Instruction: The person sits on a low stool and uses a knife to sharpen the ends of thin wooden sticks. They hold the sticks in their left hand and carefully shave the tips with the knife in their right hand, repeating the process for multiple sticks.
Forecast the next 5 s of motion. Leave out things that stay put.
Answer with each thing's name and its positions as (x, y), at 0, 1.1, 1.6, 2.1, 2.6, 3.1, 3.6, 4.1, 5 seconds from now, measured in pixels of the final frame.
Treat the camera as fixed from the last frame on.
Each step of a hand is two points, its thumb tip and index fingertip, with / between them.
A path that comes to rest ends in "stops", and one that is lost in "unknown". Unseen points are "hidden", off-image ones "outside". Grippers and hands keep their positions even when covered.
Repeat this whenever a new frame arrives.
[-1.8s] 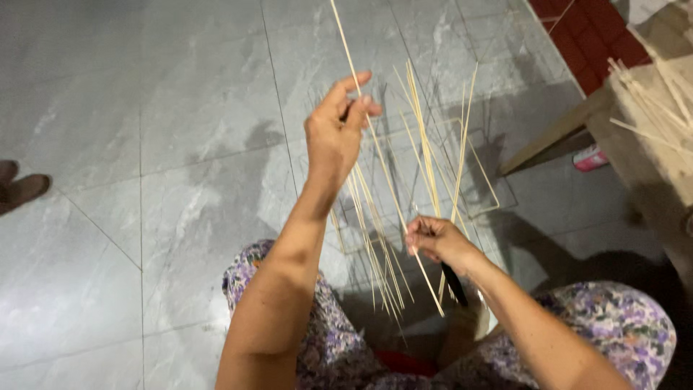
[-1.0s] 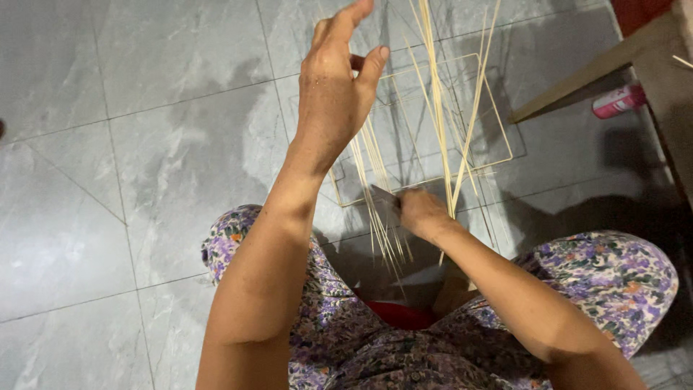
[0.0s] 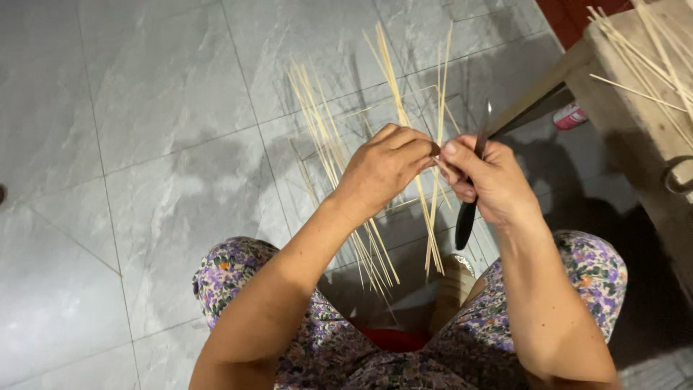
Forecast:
black-handled knife: (474, 175) (479, 205) (475, 203) (472, 199) (459, 207) (448, 170) (491, 153) (483, 147) (666, 185)
thin wooden stick: (436, 160) (447, 143) (442, 137) (440, 135) (435, 149) (404, 159) (441, 155) (453, 141) (252, 119)
left hand: (432, 162)/(435, 146) (437, 163)/(439, 147) (435, 154)/(442, 133) (438, 143)/(430, 111) (438, 145)/(436, 139) (380, 114)/(389, 151) (421, 205)/(419, 228) (423, 192)/(434, 179) (249, 140)/(266, 140)
right hand: (452, 144)/(447, 160) (482, 169)/(456, 133) (471, 165)/(452, 131) (465, 161)/(447, 130) (437, 157)/(426, 136) (426, 164)/(423, 130) (473, 134)/(492, 87) (467, 137)/(479, 99) outside

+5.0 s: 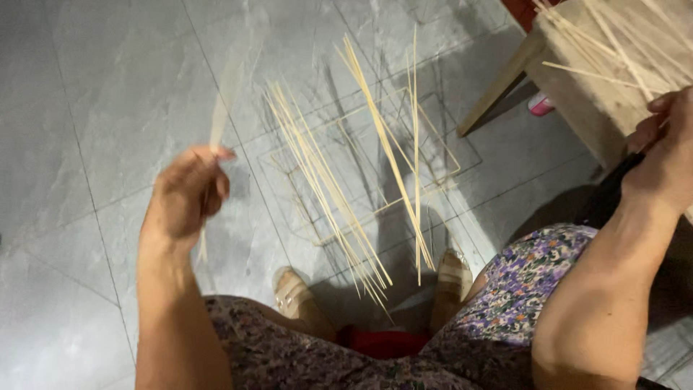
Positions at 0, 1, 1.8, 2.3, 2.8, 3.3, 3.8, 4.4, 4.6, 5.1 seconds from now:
black-handled knife: (633, 165) (432, 183) (440, 180) (424, 170) (422, 171) (421, 202) (428, 194) (418, 206) (421, 202) (415, 208)
thin wooden stick: (215, 143) (338, 210) hidden hidden hidden hidden hidden hidden hidden hidden
thin wooden stick: hidden (414, 159) (409, 130) (402, 168) (394, 136) (391, 138) (397, 141) (373, 141) (373, 139) (382, 140)
left hand: (215, 164)/(232, 162) (343, 195)/(341, 199) (351, 177)/(348, 163) (409, 216)/(437, 202) (380, 150)/(381, 127) (383, 158)/(385, 117) (383, 162)/(385, 129) (375, 148)/(367, 134) (364, 140)/(354, 143) (379, 156)/(382, 147)
right hand: (659, 107)/(658, 101) (419, 188)/(428, 184) (416, 147)/(412, 144) (394, 141)/(389, 142) (416, 119)/(392, 111) (419, 162)/(398, 128) (426, 148)/(404, 113) (405, 163)/(380, 127) (411, 156)/(384, 123) (402, 168)/(376, 142)

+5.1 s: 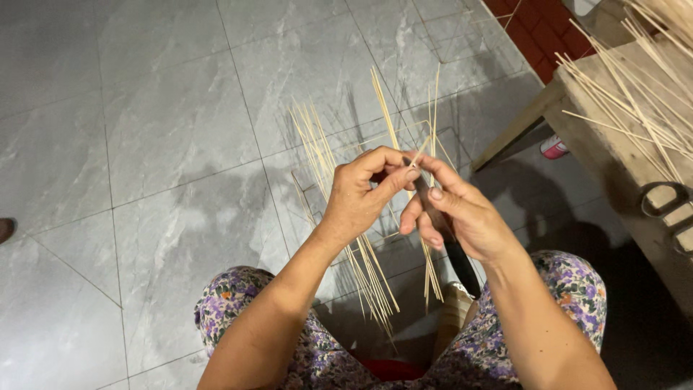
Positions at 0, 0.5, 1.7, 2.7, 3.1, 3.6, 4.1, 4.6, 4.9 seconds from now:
black-handled knife: (441, 224) (452, 177) (443, 204) (443, 205) (442, 205) (441, 205) (440, 203) (436, 205) (443, 201)
thin wooden stick: (416, 158) (403, 147) (415, 158) stops
left hand: (413, 172)/(415, 164) (408, 164)/(407, 125) (414, 175)/(416, 151) (414, 175)/(419, 146) (409, 175)/(419, 149) (409, 176)/(418, 148) (406, 178)/(419, 151) (408, 169)/(411, 159) (404, 172)/(411, 160)
right hand: (434, 185)/(408, 160) (457, 162)/(428, 150) (447, 186)/(429, 153) (446, 187)/(429, 155) (444, 186)/(429, 156) (442, 186)/(429, 156) (442, 182)/(430, 158) (436, 178)/(425, 153) (444, 179)/(434, 153)

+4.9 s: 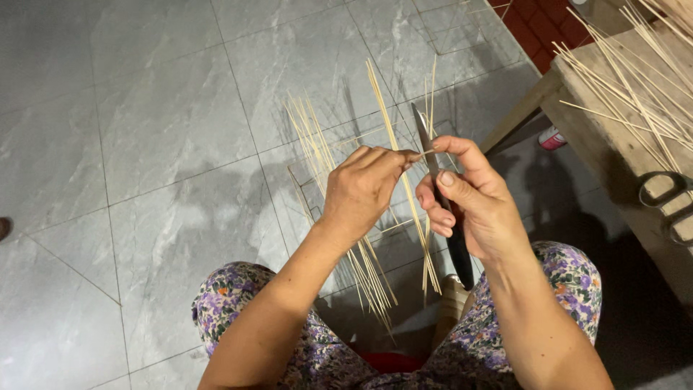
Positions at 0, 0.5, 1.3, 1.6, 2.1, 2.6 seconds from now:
left hand: (404, 168)/(411, 155) (409, 163)/(408, 150) (413, 167)/(420, 136) stops

